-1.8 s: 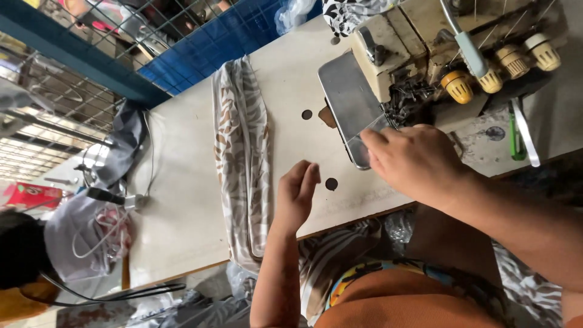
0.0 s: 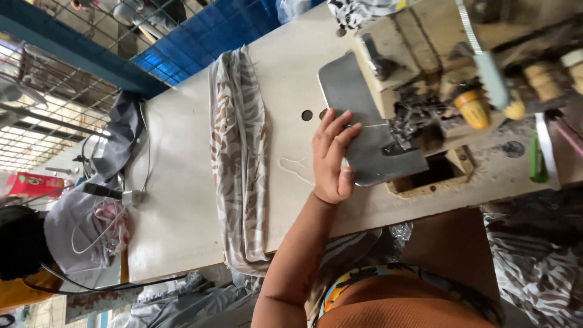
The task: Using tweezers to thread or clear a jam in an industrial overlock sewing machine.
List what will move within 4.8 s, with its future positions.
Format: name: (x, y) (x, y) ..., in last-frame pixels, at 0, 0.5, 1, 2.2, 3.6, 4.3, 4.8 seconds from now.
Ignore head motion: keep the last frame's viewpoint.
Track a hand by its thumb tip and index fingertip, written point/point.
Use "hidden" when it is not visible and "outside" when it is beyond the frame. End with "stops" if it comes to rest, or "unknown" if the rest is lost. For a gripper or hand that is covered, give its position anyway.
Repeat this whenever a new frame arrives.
metal tweezers: (547, 150) (547, 150) (547, 150) hidden (497, 170) (426, 181) (438, 168)
hinged machine front cover: (483, 133) (483, 133) (483, 133) (457, 159) (489, 149) stops
white thread chain: (373, 126) (362, 126) (353, 127) (356, 150) (363, 145) stops
left hand: (348, 171)/(358, 125) (343, 165)/(353, 124) (328, 117)/(320, 91) (338, 130)/(335, 128) (341, 155)/(341, 158) (334, 158)/(337, 158) (335, 158)/(338, 157)

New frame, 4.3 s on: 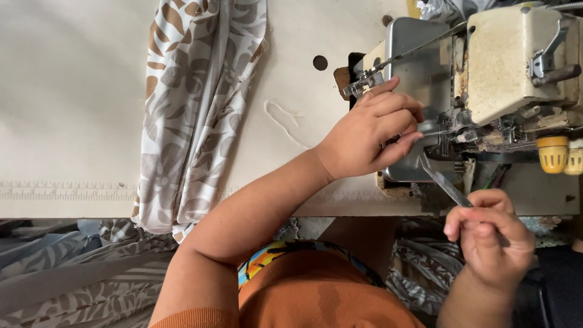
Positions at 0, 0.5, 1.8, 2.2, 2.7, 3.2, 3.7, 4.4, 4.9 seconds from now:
metal tweezers: (451, 190) (476, 183) (547, 223) (537, 201) (525, 185) (556, 207) (566, 210) (566, 214) (538, 188)
left hand: (418, 136)/(408, 136) (419, 136)/(408, 135) (380, 186)/(377, 149) (344, 216)/(338, 194) (347, 214)/(340, 197) (347, 212)/(341, 197) (352, 212)/(346, 198) (345, 209)/(344, 198) (343, 208)/(341, 198)
right hand: (478, 227)/(468, 214) (483, 194)/(474, 185) (515, 215)/(527, 218) (502, 198)/(513, 194) (487, 192)/(503, 194) (519, 197)/(525, 195) (524, 197)/(531, 206) (521, 202)/(532, 201) (497, 201)/(512, 204)

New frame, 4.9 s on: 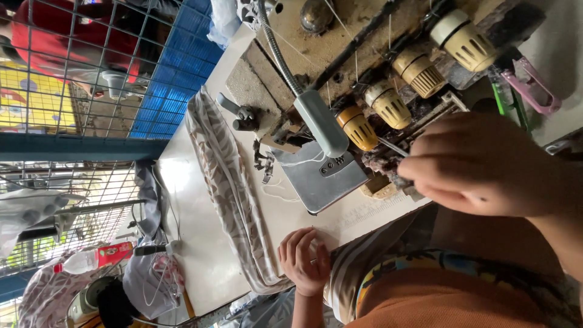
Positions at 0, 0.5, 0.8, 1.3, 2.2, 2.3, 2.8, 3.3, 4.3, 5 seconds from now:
metal tweezers: (397, 150) (434, 155) (468, 154) (481, 164) (435, 150) (431, 147) (412, 148) (412, 149) (420, 141) (417, 141)
left hand: (317, 242)/(315, 233) (306, 210)/(289, 197) (301, 168)/(294, 169) (312, 167)/(307, 154) (227, 183)/(242, 195) (227, 184)/(242, 197) (221, 185)/(238, 200) (220, 179)/(238, 194) (227, 178)/(244, 193) (221, 177)/(238, 189)
right hand: (407, 173)/(404, 176) (413, 156)/(410, 144) (464, 160)/(465, 138) (482, 171)/(481, 143) (419, 157)/(426, 151) (412, 155)/(421, 151) (397, 156)/(407, 153) (395, 159)/(404, 151) (403, 152)/(409, 145) (401, 152)/(406, 149)

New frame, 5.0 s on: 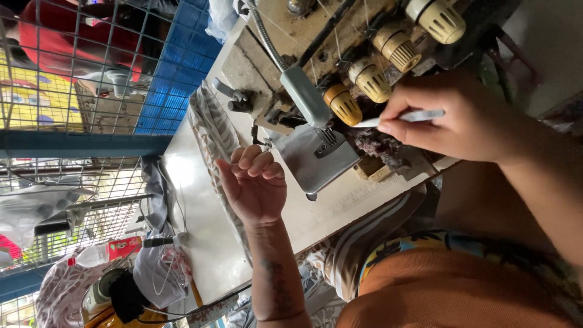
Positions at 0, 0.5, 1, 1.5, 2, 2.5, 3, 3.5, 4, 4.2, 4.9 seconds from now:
metal tweezers: (401, 118) (447, 137) (449, 148) (452, 162) (456, 178) (457, 187) (421, 198) (507, 158) (463, 178) (446, 186) (414, 174)
left hand: (219, 161)/(234, 172) (214, 165)/(227, 174) (209, 232)/(199, 230) (281, 226)/(274, 228) (393, 179)/(391, 174) (410, 213)/(407, 211) (386, 216)/(382, 207) (358, 190)/(357, 191) (354, 187)/(355, 188) (352, 184)/(355, 184) (347, 180)/(345, 176)
right hand: (386, 130)/(391, 127) (483, 161)/(467, 161) outside/(573, 117) (385, 111)/(386, 120) (436, 176)/(439, 175) (447, 195)/(438, 185) (401, 216)/(399, 211) (538, 164)/(477, 142) (574, 126)/(558, 99) (483, 188)/(457, 185) (437, 180)/(428, 186)

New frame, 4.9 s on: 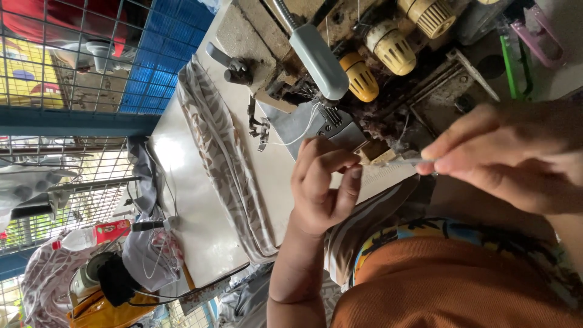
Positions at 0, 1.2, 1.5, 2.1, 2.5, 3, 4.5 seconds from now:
metal tweezers: (428, 162) (437, 117) (432, 119) (427, 122) (423, 127) (423, 127) (450, 146)
left hand: (353, 167)/(351, 163) (334, 169)/(325, 165) (334, 168)/(324, 165) (334, 169)/(324, 166) (335, 168)/(324, 165) (335, 168)/(324, 166) (350, 136)/(347, 128)
right hand: (453, 169)/(443, 175) (391, 96)/(381, 107) (389, 96)/(374, 106) (390, 94)/(372, 108) (386, 102)/(369, 110) (385, 105)/(369, 109) (423, 139)/(410, 144)

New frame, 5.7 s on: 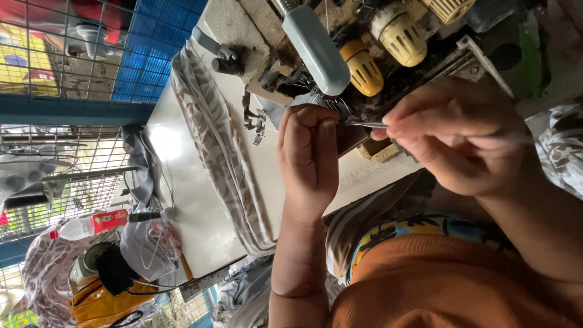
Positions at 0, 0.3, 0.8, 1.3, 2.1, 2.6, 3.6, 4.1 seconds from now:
metal tweezers: (433, 131) (453, 93) (451, 95) (443, 108) (436, 105) (457, 70) (448, 74) (449, 75)
left hand: (322, 123)/(332, 118) (304, 125)/(315, 112) (349, 124)/(349, 121) (332, 127)/(337, 116) (315, 127)/(321, 106) (310, 157)/(319, 156) stops
right hand: (401, 131)/(396, 130) (419, 98)/(418, 92) (416, 103)/(412, 97) (423, 124)/(428, 103) (401, 119)/(397, 108) (397, 70)/(406, 70) (394, 67)/(394, 76) (398, 70)/(399, 75)

